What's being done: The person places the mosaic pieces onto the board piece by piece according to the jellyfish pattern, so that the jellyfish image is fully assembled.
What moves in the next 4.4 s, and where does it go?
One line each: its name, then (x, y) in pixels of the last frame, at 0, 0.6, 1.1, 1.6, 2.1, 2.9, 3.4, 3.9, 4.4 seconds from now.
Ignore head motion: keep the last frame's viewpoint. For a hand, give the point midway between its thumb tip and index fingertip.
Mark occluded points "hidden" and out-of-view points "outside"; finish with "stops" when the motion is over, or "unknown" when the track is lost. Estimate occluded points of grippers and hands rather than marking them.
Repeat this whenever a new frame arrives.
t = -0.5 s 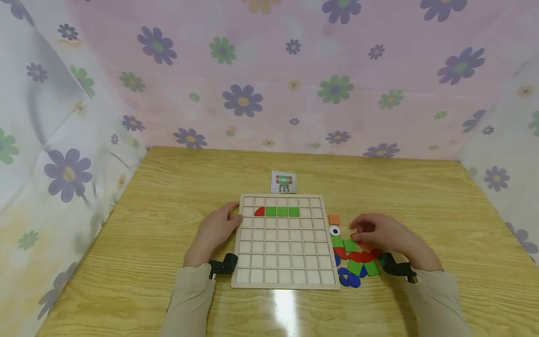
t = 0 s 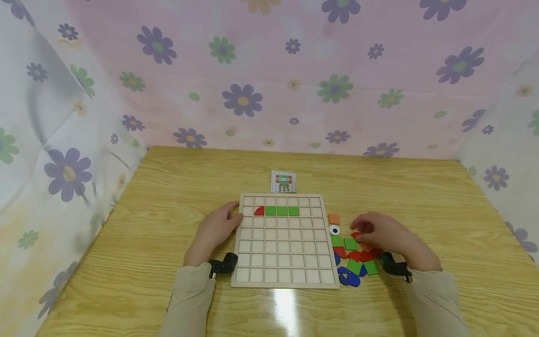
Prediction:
red quarter-circle tile: (357, 235) (359, 230) (353, 227) (352, 222) (334, 216) (308, 207) (304, 210) stops
right hand: (358, 235) (363, 235) (358, 228) (355, 225) (337, 206) (310, 203) (306, 207) (309, 212) (317, 203)

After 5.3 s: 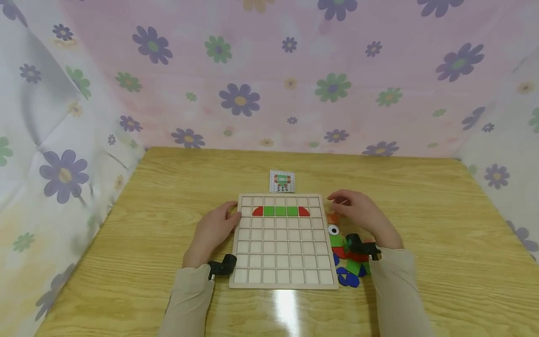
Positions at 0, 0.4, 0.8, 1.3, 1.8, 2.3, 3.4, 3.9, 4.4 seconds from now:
orange square tile: (333, 219) (333, 219) (333, 218) (332, 217) (332, 216) (330, 217) (328, 204) (307, 205) (292, 195)
right hand: (335, 203) (337, 211) (338, 218) (337, 215) (337, 216) (333, 217) (328, 202) (309, 201) (298, 189)

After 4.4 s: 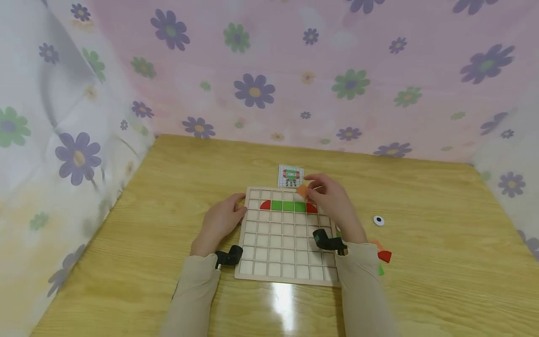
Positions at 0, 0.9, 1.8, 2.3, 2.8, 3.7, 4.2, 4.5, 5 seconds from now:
orange square tile: (302, 191) (266, 212) stops
right hand: (309, 186) (270, 208) (268, 211) (282, 203) (312, 204) (362, 200) (379, 207) (377, 212) (379, 217)

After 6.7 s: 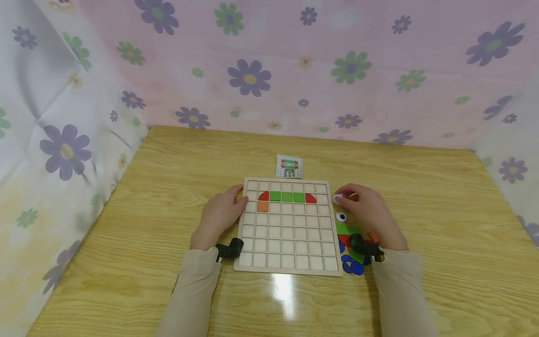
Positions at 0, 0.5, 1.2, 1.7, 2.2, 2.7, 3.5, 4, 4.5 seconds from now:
round white eye tile: (338, 198) (313, 204) (294, 202) (277, 206) stops
right hand: (340, 197) (317, 201) (298, 200) (282, 202) (281, 203) (279, 206) stops

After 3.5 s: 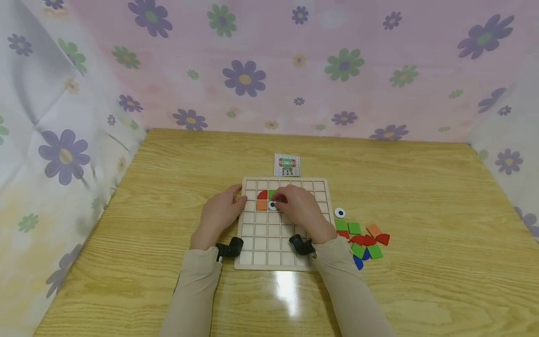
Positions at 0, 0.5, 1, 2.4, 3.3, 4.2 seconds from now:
right hand: (278, 204) (279, 204) (277, 206) (315, 187) (345, 200) (343, 207)

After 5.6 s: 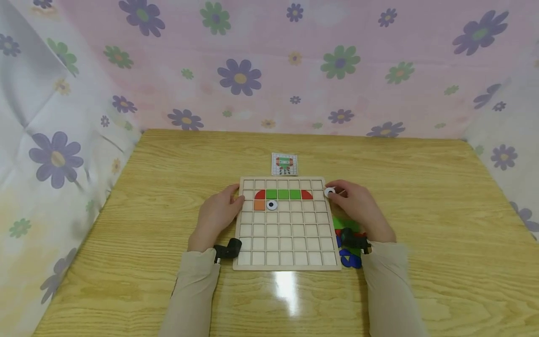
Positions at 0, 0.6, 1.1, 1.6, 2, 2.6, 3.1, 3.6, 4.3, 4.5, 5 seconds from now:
round white eye tile: (329, 192) (312, 199) (299, 202) stops
right hand: (332, 192) (316, 196) (303, 199) (301, 202) (301, 203) (299, 205) (301, 197) (311, 194) (326, 190) (328, 191) (333, 200)

